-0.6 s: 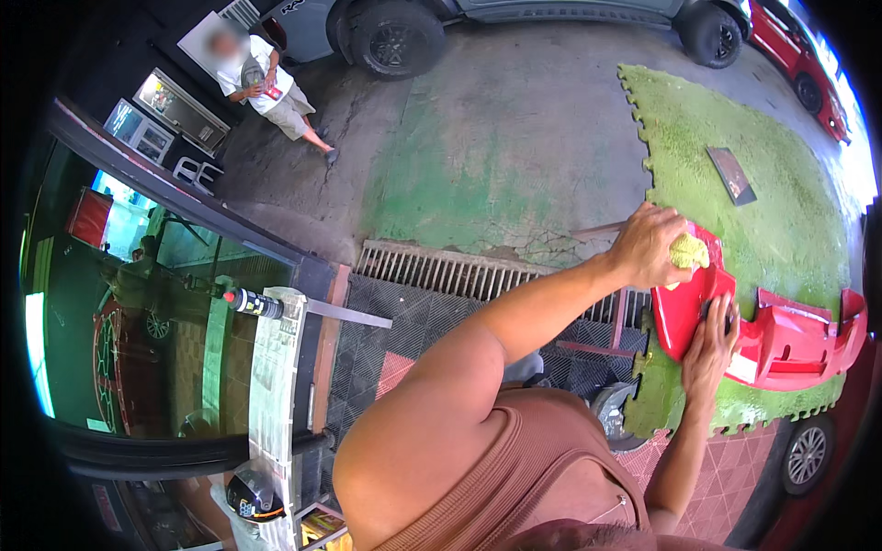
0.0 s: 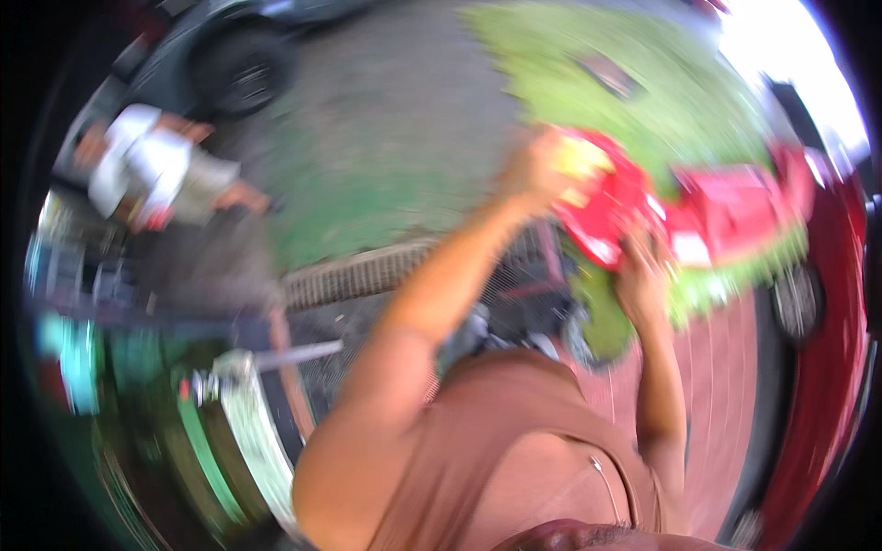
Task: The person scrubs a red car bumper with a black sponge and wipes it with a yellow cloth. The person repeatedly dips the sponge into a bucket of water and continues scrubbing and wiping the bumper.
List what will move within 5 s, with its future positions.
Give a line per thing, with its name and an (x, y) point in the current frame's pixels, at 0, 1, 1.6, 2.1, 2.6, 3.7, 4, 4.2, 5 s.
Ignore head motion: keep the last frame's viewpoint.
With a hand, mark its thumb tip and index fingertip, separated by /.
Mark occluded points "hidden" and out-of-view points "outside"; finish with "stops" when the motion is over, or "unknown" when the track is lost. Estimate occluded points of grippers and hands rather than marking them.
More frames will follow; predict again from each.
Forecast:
yellow cloth: (580, 161) (569, 164) (573, 165) (575, 168) (570, 171) (571, 175) stops
black sponge: hidden (630, 246) (649, 253) (628, 214) (623, 214) (635, 182) (634, 182) (631, 203) (624, 188)
left hand: (593, 181)/(568, 149) (582, 173)/(564, 148) (586, 180)/(567, 150) (587, 180)/(569, 151) (581, 189)/(565, 154) (579, 192)/(563, 160) (577, 193)/(561, 163) (577, 192)/(562, 161) (573, 193)/(555, 165)
right hand: (629, 263)/(629, 230) (615, 268)/(634, 234) (646, 243)/(650, 246) (620, 195)/(639, 199) (613, 192)/(630, 197) (616, 172)/(636, 178) (614, 174)/(636, 183) (613, 189)/(634, 197) (607, 184)/(628, 189)

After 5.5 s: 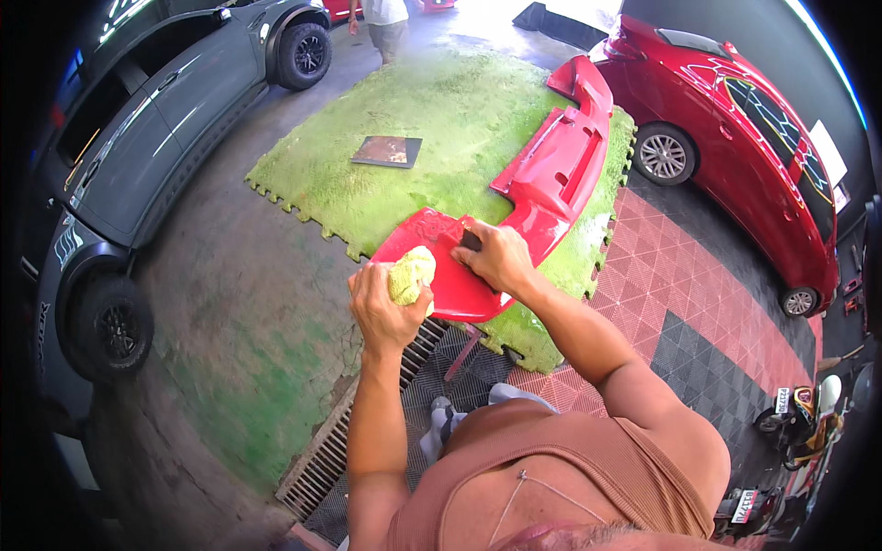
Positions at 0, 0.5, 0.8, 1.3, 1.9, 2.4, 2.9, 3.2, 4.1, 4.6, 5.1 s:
black sponge: (471, 242) (474, 238) (466, 233) (500, 261) (475, 251) (482, 250) (458, 239) (459, 241) (452, 235) (504, 258) (492, 251)
right hand: (453, 251)/(469, 238) (454, 242)/(475, 233) (445, 236)/(466, 232) (478, 257)/(496, 247) (457, 250)/(480, 242) (458, 254)/(478, 240) (446, 245)/(462, 227) (443, 247)/(461, 231) (442, 245)/(459, 223) (481, 261)/(497, 250) (464, 251)/(486, 240)

